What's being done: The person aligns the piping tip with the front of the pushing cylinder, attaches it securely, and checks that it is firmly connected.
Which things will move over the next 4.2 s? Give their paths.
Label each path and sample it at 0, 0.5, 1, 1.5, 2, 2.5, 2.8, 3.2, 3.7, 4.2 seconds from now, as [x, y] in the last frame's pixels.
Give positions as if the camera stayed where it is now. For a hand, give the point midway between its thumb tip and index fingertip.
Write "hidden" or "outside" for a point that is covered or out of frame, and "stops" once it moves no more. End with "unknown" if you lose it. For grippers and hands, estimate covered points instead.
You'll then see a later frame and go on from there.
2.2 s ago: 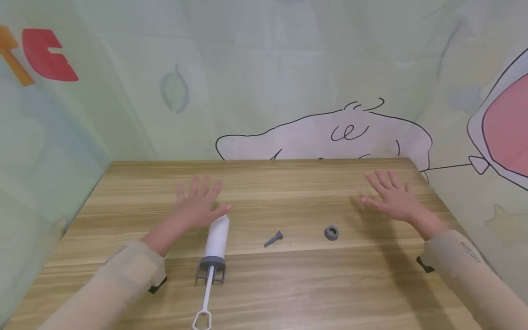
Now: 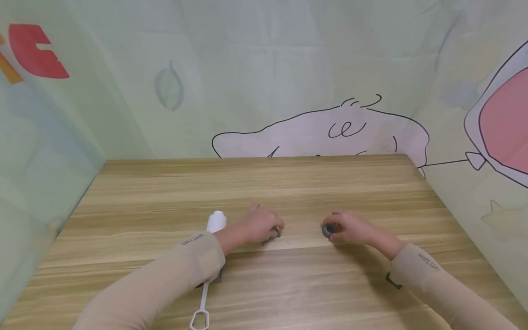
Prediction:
narrow gray piping tip: [271, 237] [271, 238] [270, 238] [267, 231] [271, 220] [273, 214] [276, 209] [280, 203] stops
gray coupler ring: [329, 230] [330, 231] [332, 224] [331, 218] [326, 214] [318, 208] [312, 208] [305, 205] [298, 206] [289, 208]
left hand: [270, 231] [267, 234] [267, 232] [261, 219] [259, 212] [258, 206] [260, 202] [262, 199] [263, 199] [268, 204]
right hand: [315, 231] [316, 231] [319, 223] [319, 218] [314, 213] [307, 210] [301, 209] [295, 206] [287, 207] [278, 210]

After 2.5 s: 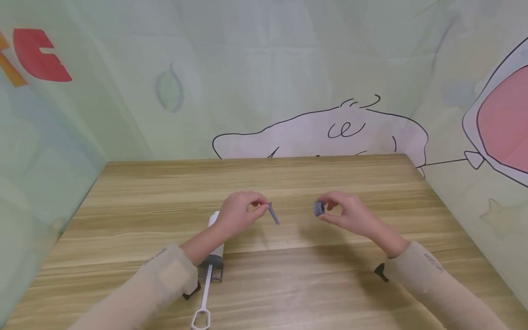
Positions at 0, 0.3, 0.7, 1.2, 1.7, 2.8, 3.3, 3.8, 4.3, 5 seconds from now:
narrow gray piping tip: [273, 214] [276, 208] [280, 203] [283, 202] [284, 204] [293, 207] stops
gray coupler ring: [318, 208] [312, 207] [305, 205] [298, 205] [289, 208] [284, 208] stops
left hand: [259, 206] [260, 202] [262, 199] [264, 199] [268, 203] [270, 208] [272, 212] [272, 215] [269, 214] [252, 215]
right hand: [307, 209] [301, 209] [295, 206] [287, 207] [278, 210] stops

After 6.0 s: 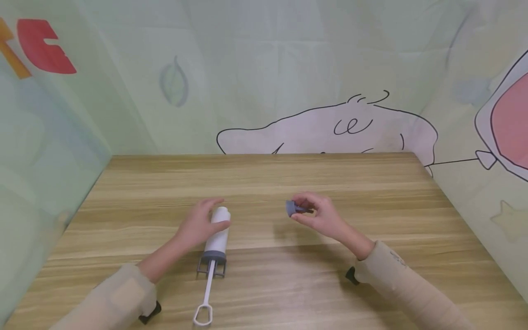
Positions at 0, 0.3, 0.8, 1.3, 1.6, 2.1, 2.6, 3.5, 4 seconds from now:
white piping cylinder with plunger: [218, 238] [218, 238] [218, 238] [223, 235] [228, 230] [236, 226] [245, 229] [248, 232] [249, 233]
narrow gray piping tip: [300, 210] [301, 210] [301, 211] [301, 210] [300, 209] [297, 208] [292, 211] [289, 214] [288, 214]
gray coupler ring: [290, 208] [292, 208] [292, 209] [292, 208] [291, 207] [287, 208] [282, 213] [278, 218] [278, 220]
left hand: [218, 210] [214, 216] [214, 220] [218, 221] [225, 219] [233, 220] [244, 224] [249, 226] [250, 228]
right hand: [281, 208] [282, 209] [282, 209] [282, 209] [280, 208] [277, 208] [272, 213] [269, 219] [269, 221]

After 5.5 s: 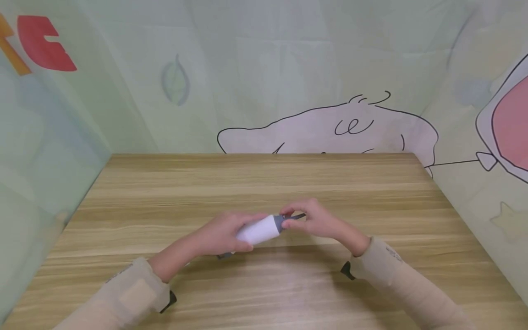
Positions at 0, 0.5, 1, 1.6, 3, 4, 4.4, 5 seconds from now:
white piping cylinder with plunger: [252, 235] [252, 234] [252, 233] [253, 234] [255, 233] [255, 213] stops
narrow gray piping tip: [294, 217] [294, 218] [293, 217] [294, 218] [296, 219] [288, 209] stops
gray coupler ring: [280, 222] [281, 223] [281, 221] [281, 223] [283, 223] [279, 210] stops
left hand: [251, 229] [252, 229] [252, 228] [252, 228] [254, 228] [251, 211] [249, 210] [247, 208]
right hand: [270, 220] [272, 223] [273, 222] [272, 222] [275, 225] [269, 209] stops

